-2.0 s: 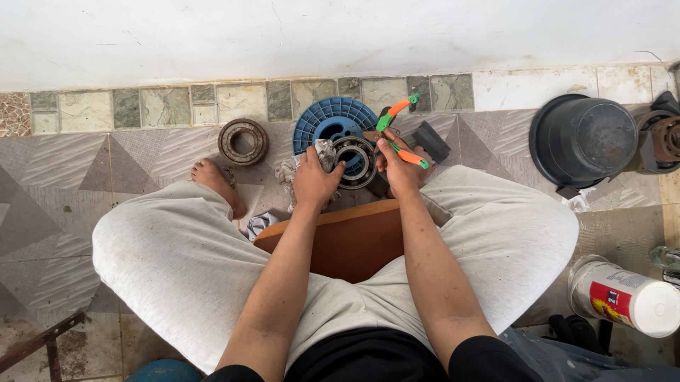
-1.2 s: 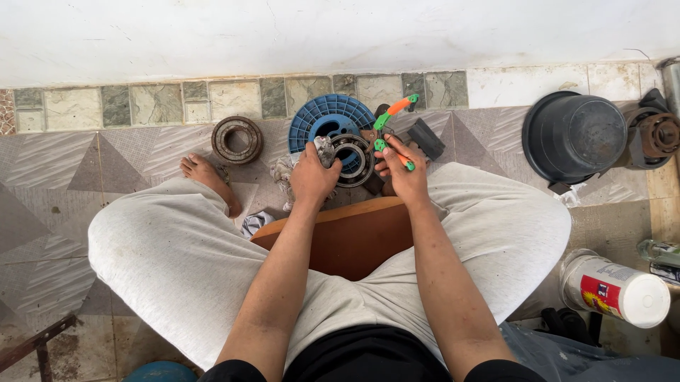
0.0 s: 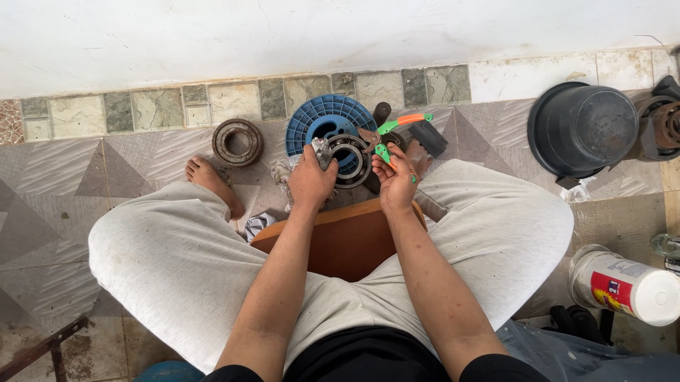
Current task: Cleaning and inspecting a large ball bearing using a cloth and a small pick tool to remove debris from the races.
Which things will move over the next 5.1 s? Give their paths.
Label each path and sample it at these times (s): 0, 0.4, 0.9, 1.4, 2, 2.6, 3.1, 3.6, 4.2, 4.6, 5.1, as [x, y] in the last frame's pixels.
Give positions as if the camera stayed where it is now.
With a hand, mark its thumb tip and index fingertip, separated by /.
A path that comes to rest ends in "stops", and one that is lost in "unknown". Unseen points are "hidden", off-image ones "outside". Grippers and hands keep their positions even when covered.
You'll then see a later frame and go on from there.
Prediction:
green and orange pruning shears: [387, 138] [408, 136] [389, 129] [356, 123] [407, 142] [390, 145] [381, 148] [375, 142] [382, 161] stops
dirty white cloth: [299, 168] [297, 168] [298, 167] [317, 172] [300, 167] [300, 151] [296, 156] stops
left hand: [334, 163]/[314, 154] [335, 163]/[315, 155] [318, 137]/[298, 141] [326, 137]/[328, 151] [308, 134]/[298, 132] [325, 155]/[323, 128] [328, 160]/[322, 135] stops
right hand: [391, 156]/[389, 144] [412, 154]/[410, 146] [400, 149]/[395, 136] [386, 165]/[361, 132] [388, 146]/[390, 148] [372, 156]/[375, 153] [363, 159]/[369, 156] [363, 157]/[372, 147] [362, 163]/[365, 174] [364, 163]/[367, 173] [362, 165]/[367, 180]

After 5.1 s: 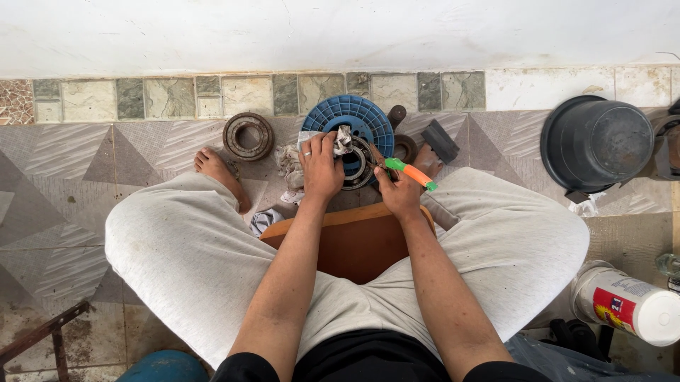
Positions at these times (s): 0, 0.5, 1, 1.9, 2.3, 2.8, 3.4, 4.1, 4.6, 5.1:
green and orange pruning shears: [395, 168] [419, 157] [391, 159] [405, 152] [390, 151] [358, 152] [383, 170] [385, 162] [366, 162] [382, 154]
left hand: [339, 160]/[336, 135] [341, 154]/[331, 132] [350, 137]/[353, 135] [324, 138]/[321, 140] [334, 146]/[320, 137] [336, 150]/[322, 138] [338, 149]/[323, 138] [338, 147]/[325, 137] [340, 148]/[327, 138] [329, 125]/[326, 125]
right hand: [374, 168]/[378, 183] [400, 156]/[401, 156] [375, 161]/[372, 152] [387, 160]/[390, 160] [380, 160]/[387, 160] [365, 163]/[373, 147] [372, 162]/[377, 153] [377, 158]/[378, 152] [359, 164]/[360, 158] [368, 149]/[367, 162]

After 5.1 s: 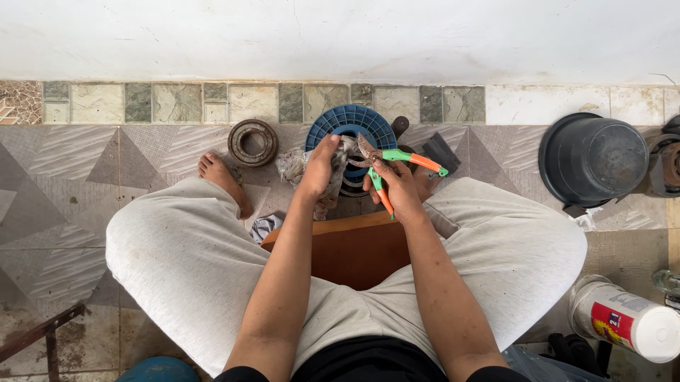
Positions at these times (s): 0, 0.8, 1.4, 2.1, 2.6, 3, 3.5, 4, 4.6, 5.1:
green and orange pruning shears: [387, 163] [381, 170] [387, 163] [387, 160] [390, 157] [432, 151] [403, 157] [403, 161] [406, 155] [398, 157]
dirty white cloth: [317, 172] [319, 188] [337, 176] [331, 174] [330, 175] [311, 175] [302, 174] [301, 174] [300, 174] [310, 174]
left hand: [335, 134]/[331, 135] [344, 165]/[344, 174] [340, 142]/[343, 141] [354, 147]/[355, 158] [351, 147]/[354, 160] [326, 142]/[333, 153] [338, 142]/[339, 163] [338, 144]/[337, 162] [341, 146]/[338, 161] [362, 154]/[361, 165]
right hand: [373, 159]/[372, 171] [363, 177]/[364, 177] [373, 159]/[368, 170] [375, 156]/[372, 163] [381, 155]/[379, 159] [418, 148]/[419, 151] [390, 167]/[393, 165] [391, 164]/[391, 165] [396, 158]/[397, 159] [387, 160]/[385, 158]

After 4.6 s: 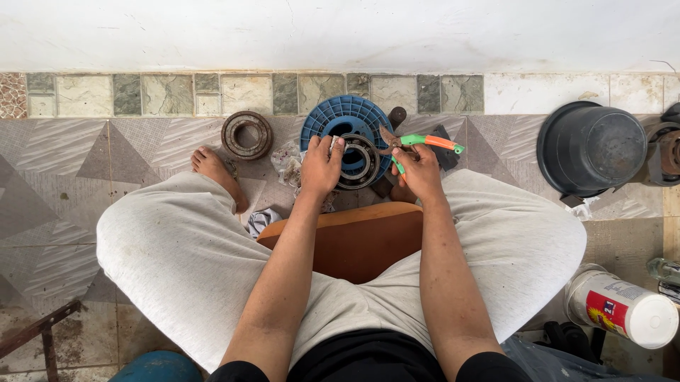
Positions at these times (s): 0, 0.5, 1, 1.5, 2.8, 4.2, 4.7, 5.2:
green and orange pruning shears: [405, 146] [396, 149] [389, 146] [384, 129] [384, 134] [384, 125] stops
dirty white cloth: [296, 168] [307, 168] [325, 168] [313, 175] [320, 178] [367, 184] stops
left hand: [338, 138]/[335, 154] [360, 146]/[359, 157] [347, 139]/[354, 150] [310, 131]/[322, 130] [322, 155]/[327, 136] [339, 157]/[334, 135] stops
right hand: [395, 150]/[395, 151] [385, 152]/[383, 151] [378, 150]/[375, 151] [397, 137]/[394, 118] [391, 120]/[392, 107] [366, 172]/[375, 147] [368, 169]/[373, 149] [375, 155]/[373, 149]

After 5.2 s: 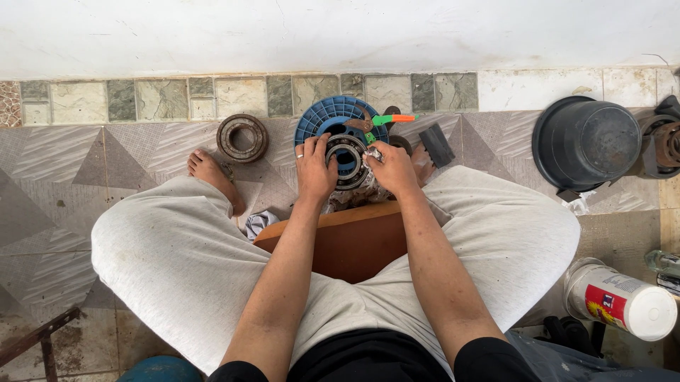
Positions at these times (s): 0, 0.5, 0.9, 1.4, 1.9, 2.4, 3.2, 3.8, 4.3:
dirty white cloth: [364, 183] [380, 164] [370, 168] [367, 168] [373, 165] [370, 181] [368, 176] stops
left hand: [333, 157]/[329, 135] [378, 154]/[372, 140] [370, 147]/[365, 142] [351, 131]/[352, 134] [344, 134]/[346, 138] [329, 150]/[318, 138] [335, 156]/[325, 142] stops
right hand: [369, 155]/[367, 149] [380, 150]/[381, 123] [376, 146]/[375, 131] [365, 141]/[358, 158] [381, 156]/[377, 141] [364, 168]/[373, 155] [362, 172]/[372, 151] [364, 170]/[366, 159] [363, 166]/[367, 163]

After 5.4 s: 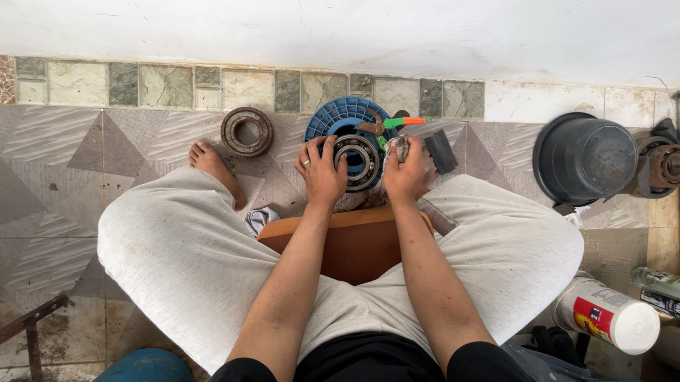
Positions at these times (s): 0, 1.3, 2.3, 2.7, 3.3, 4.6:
dirty white cloth: [392, 164] [356, 198] [375, 179] [376, 183] [377, 187] [362, 197]
right hand: [398, 143]/[403, 140] [364, 174]/[372, 172] [376, 154]/[383, 148] [370, 161]/[380, 149] [379, 161]/[380, 155] [377, 156]/[375, 154]

